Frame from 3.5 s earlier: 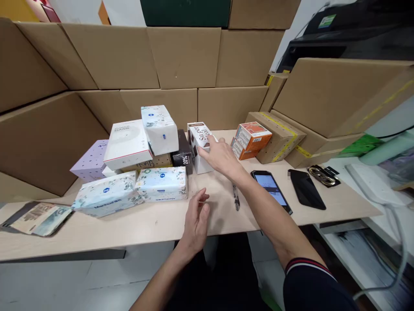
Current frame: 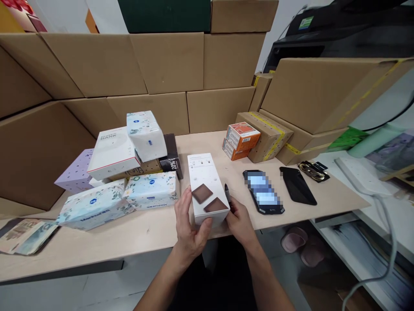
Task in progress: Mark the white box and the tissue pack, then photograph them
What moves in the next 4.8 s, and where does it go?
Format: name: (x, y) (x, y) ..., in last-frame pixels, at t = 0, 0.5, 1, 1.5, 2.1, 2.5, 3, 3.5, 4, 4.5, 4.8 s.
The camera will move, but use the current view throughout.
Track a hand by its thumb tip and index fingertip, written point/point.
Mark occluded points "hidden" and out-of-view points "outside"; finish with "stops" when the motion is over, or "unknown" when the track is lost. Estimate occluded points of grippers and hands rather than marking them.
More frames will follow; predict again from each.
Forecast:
white Super Meal box: (208, 189) (214, 187) (222, 186) (219, 198) (220, 204) stops
pen: (228, 193) (249, 206) (259, 193) (258, 213) (262, 172) (232, 167) (227, 170) (227, 170) (229, 169) (249, 176) hidden
left hand: (208, 217)/(189, 193) (217, 222)/(213, 200) (216, 220)/(216, 201) (203, 226)/(209, 212) (221, 245)/(220, 211) (213, 230)/(220, 207) (212, 227)/(219, 207) (213, 227)/(219, 207) (213, 227)/(219, 207) (210, 226)/(219, 208) (209, 233)/(218, 212)
right hand: (219, 201)/(214, 195) (243, 222)/(243, 192) (248, 198)/(250, 199) (258, 214)/(251, 205) (254, 170)/(244, 172) (214, 172)/(215, 175) (212, 174)/(213, 179) (212, 174)/(213, 181) (214, 171)/(215, 178) (242, 182)/(244, 174) (237, 191)/(237, 191)

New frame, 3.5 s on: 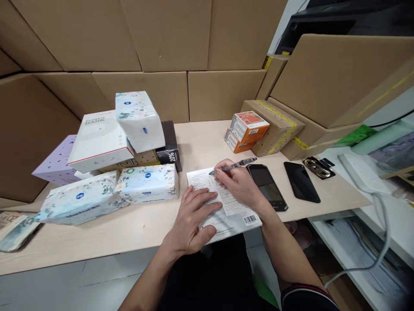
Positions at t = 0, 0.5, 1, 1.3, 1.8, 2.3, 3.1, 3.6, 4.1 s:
white Super Meal box: (224, 206) (226, 205) (224, 205) (225, 207) (225, 204) (224, 202) (223, 194) (223, 195) (211, 193)
pen: (234, 166) (235, 165) (254, 172) hidden hidden hidden hidden hidden hidden
rugged black phone: (267, 187) (267, 187) (267, 187) (267, 187) (267, 187) (270, 192) (267, 186) (274, 188) (256, 207)
left hand: (216, 229)/(222, 206) (216, 229)/(223, 206) (213, 228)/(222, 207) (212, 236)/(221, 212) (223, 240)/(229, 226) (219, 236)/(227, 224) (216, 226)/(224, 219) (216, 225)/(225, 219) (208, 217)/(212, 198)
right hand: (215, 170)/(216, 177) (218, 167)/(218, 173) (246, 178)/(248, 170) (239, 187)/(239, 186) (239, 187)/(241, 189) (267, 188)/(273, 183) (255, 194)/(275, 181) (264, 196)/(284, 182) (229, 203)/(254, 177)

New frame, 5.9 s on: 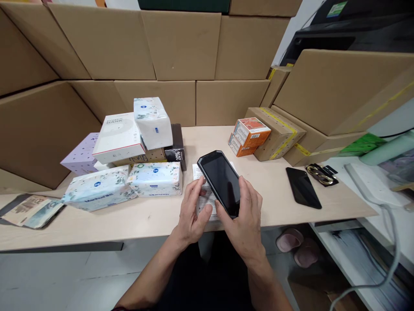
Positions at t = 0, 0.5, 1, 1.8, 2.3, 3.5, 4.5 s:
white Super Meal box: (204, 192) (204, 192) (204, 192) (222, 191) (224, 189) (215, 181) (225, 139)
rugged black phone: (221, 183) (222, 182) (228, 180) (270, 185) (269, 186) (276, 185) (276, 185)
left hand: (209, 207)/(203, 178) (211, 214)/(203, 182) (213, 216)/(205, 185) (213, 214)/(208, 187) (211, 212)/(208, 187) (198, 210)/(196, 193) (204, 209)/(209, 195)
right hand: (219, 200)/(241, 176) (220, 199)/(240, 175) (225, 197)/(249, 172) (265, 192)/(286, 182) (260, 193)/(279, 184) (239, 191)/(241, 176) (222, 142)/(231, 132)

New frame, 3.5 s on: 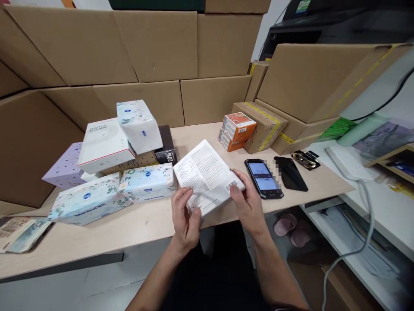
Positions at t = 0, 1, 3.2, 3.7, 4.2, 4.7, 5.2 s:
white Super Meal box: (208, 177) (214, 136) (220, 135) stops
floral tissue pack: (148, 182) (148, 182) (210, 182) (202, 181) stops
left hand: (195, 208)/(191, 192) (200, 206)/(203, 192) (192, 198)/(191, 182) (181, 199)/(176, 191) (185, 194)/(179, 178) (182, 200)/(180, 190) (186, 198)/(183, 182)
right hand: (231, 185)/(232, 170) (211, 139)/(219, 129) (245, 180)/(242, 173) (224, 185)/(222, 179) (224, 186)/(220, 179) (224, 192)/(224, 181) (225, 193)/(223, 183)

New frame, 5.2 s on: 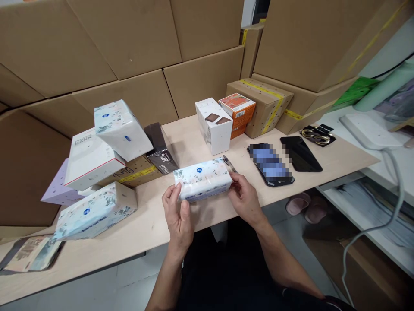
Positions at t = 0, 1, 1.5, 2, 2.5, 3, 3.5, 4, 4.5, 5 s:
pen: (229, 164) (230, 165) (253, 157) (262, 162) (265, 168) (255, 176) (277, 178) (232, 170) (229, 171) (226, 174)
floral tissue pack: (203, 179) (203, 178) (203, 179) (203, 179) (203, 178) (209, 181) (213, 188) (208, 190) stops
left hand: (185, 202)/(180, 185) (193, 200)/(191, 185) (193, 200)/(187, 185) (192, 200)/(178, 184) (195, 197)/(189, 182) (195, 206)/(192, 199) (204, 208)/(203, 194) (207, 208)/(209, 197) stops
right hand: (228, 188)/(224, 179) (233, 170)/(235, 172) (254, 159)/(249, 163) (252, 161)/(254, 164) (255, 162)/(250, 160) (241, 171)/(244, 165) (258, 165)/(256, 159) (212, 164)/(208, 169) (208, 172)/(212, 180) (206, 174)/(210, 182)

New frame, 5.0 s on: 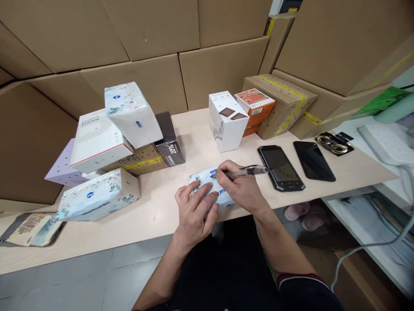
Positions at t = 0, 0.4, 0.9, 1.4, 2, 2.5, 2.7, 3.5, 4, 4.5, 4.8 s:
pen: (240, 173) (239, 173) (277, 178) (244, 158) (239, 162) stops
rugged black phone: (281, 168) (281, 168) (281, 168) (281, 168) (281, 167) (273, 173) (244, 188) (199, 192) stops
floral tissue pack: (213, 188) (213, 188) (217, 185) (218, 180) (217, 179) (217, 180) (209, 181) (199, 186) stops
left hand: (213, 204)/(218, 195) (213, 204)/(218, 195) (216, 203)/(216, 195) (208, 198)/(210, 191) (208, 198)/(210, 189) (212, 200)/(215, 191) (211, 201)/(215, 191) (207, 201)/(198, 177) stops
right hand: (217, 170)/(220, 179) (217, 171)/(220, 179) (245, 163)/(242, 164) (250, 174)/(239, 159) (264, 176)/(294, 159) (258, 185)/(288, 162) (231, 194)/(260, 164) (215, 196)/(234, 171) stops

